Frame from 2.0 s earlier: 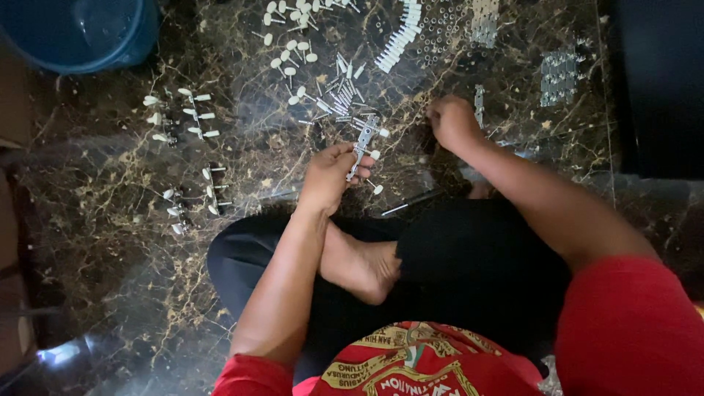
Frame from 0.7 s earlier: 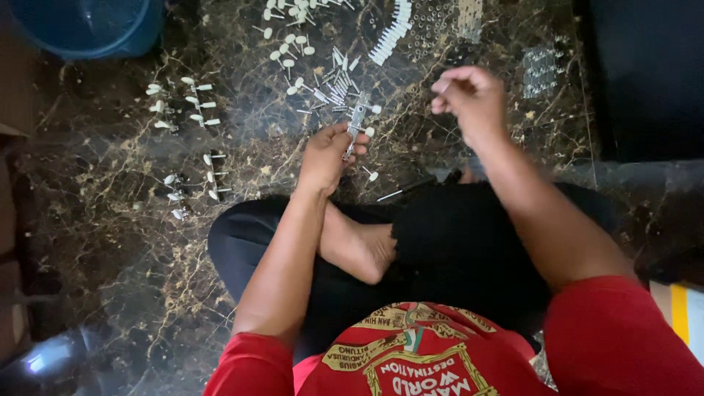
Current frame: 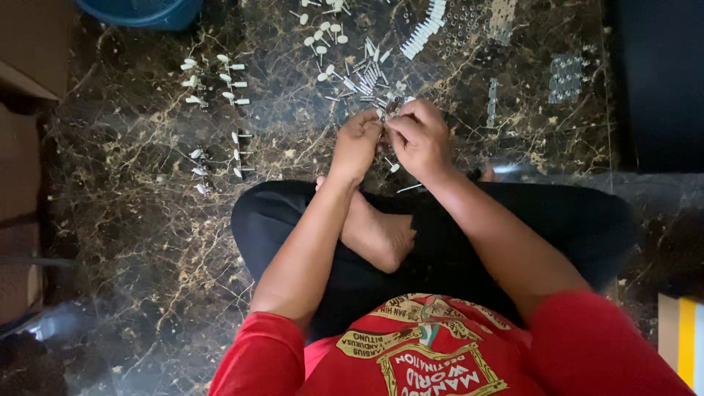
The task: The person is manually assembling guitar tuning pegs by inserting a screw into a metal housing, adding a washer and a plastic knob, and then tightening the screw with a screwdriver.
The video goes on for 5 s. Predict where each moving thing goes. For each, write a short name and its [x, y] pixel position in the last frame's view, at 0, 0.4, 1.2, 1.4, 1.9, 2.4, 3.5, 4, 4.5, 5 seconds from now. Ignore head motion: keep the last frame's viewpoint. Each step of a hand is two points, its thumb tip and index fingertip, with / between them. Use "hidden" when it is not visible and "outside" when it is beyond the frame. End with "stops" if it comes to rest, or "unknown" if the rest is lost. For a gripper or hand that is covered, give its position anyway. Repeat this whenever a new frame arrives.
right hand: [393, 120]/[393, 126] [393, 122]/[395, 131] [392, 126]/[419, 113] [412, 111]/[429, 97] [449, 106]/[445, 101] [426, 99]/[424, 99] [395, 113]/[391, 107] [382, 116]/[381, 119] [387, 116]/[388, 115] [387, 117]/[388, 117]

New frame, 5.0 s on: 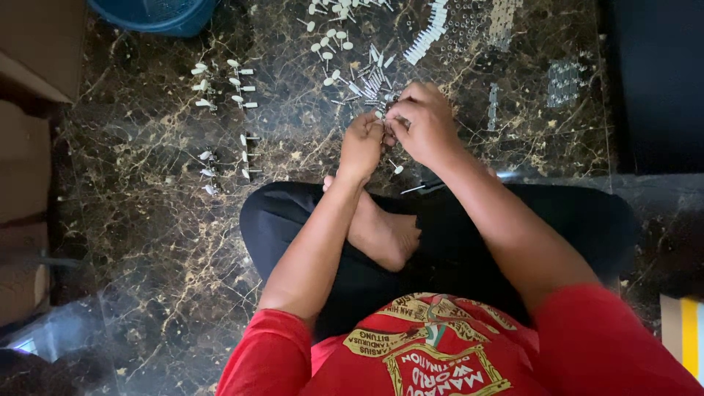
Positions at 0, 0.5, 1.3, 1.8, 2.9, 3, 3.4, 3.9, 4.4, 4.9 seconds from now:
metal tuner plate with white knobs: [386, 113] [385, 115] [386, 108] [390, 112] [394, 118] [396, 118] [397, 116] [403, 112] [400, 119] [397, 119]
left hand: [376, 124]/[381, 118] [378, 123]/[387, 121] [374, 120]/[384, 118] [381, 125]/[390, 125] [384, 127]/[393, 128] [384, 126]/[393, 126] [384, 127]/[393, 125] [397, 130]/[399, 123] [397, 140]/[394, 125] [396, 140]/[395, 124]
right hand: [393, 120]/[394, 119] [394, 122]/[392, 119] [430, 111]/[426, 109] [397, 122]/[396, 110] [395, 139]/[390, 141] [392, 136]/[390, 131] [397, 128]/[397, 130] [394, 128]/[396, 126] [400, 135]/[401, 128] [397, 131]/[398, 123]

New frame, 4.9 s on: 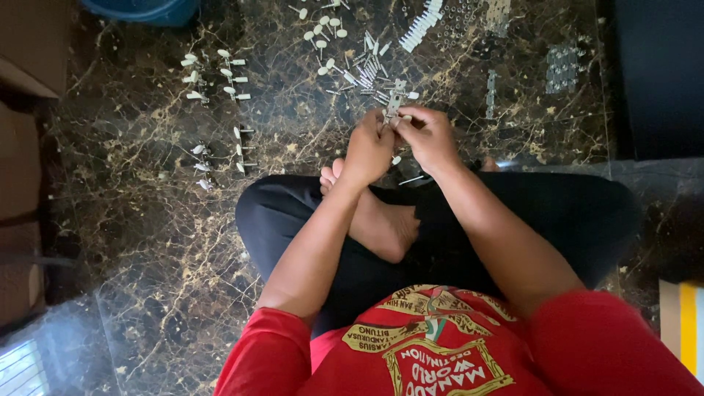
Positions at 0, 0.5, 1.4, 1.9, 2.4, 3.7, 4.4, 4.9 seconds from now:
metal tuner plate with white knobs: [393, 109] [397, 110] [393, 110] [394, 110] [384, 103] [378, 105] stops
black-handled screwdriver: [425, 176] [425, 176] [425, 176] [425, 176] [425, 176] [409, 151] [411, 146] [409, 139]
right hand: [393, 121]/[394, 113] [399, 126]/[397, 116] [393, 120]/[392, 116] [404, 105]/[397, 110] [421, 117]/[420, 113] [417, 153]/[406, 137] [420, 152]/[418, 142] [426, 143]/[427, 137]

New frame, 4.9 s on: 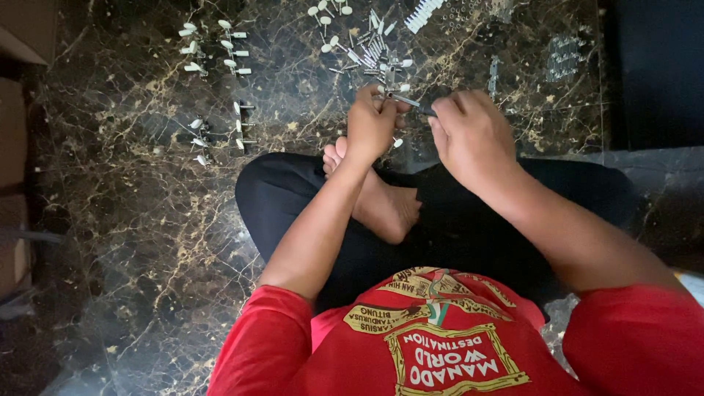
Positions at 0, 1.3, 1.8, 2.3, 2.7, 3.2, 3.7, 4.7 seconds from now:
left hand: [389, 102]/[382, 90] [398, 103]/[396, 99] [394, 106]/[394, 107] [393, 104]/[391, 104] [391, 104]/[387, 93] [386, 99]/[380, 93] [388, 99]/[378, 82] [395, 104]/[402, 122]
right hand: [435, 117]/[436, 111] [439, 99]/[449, 104] [430, 108]/[449, 76] [425, 98]/[456, 96] [431, 119]/[448, 117] [430, 118]/[437, 116] [428, 124]/[428, 135] [440, 123]/[438, 122]

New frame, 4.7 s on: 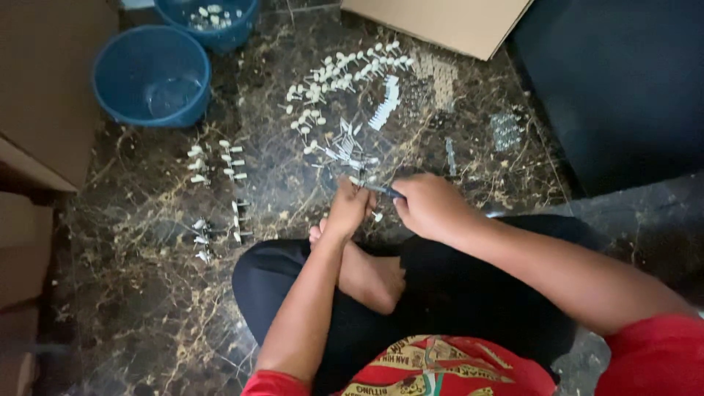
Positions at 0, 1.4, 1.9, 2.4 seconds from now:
metal tuner plate with white knobs: [361, 176] [359, 176] [372, 181] [378, 183]
black-handled screwdriver: [386, 190] [429, 177] [401, 176] [409, 175]
left hand: [366, 191]/[373, 204] [358, 189]/[361, 178] [362, 188]/[358, 212] [376, 198]/[381, 200]
right hand: [398, 202]/[399, 201] [432, 190]/[432, 184] [386, 192]/[387, 183] [387, 187]/[393, 184]

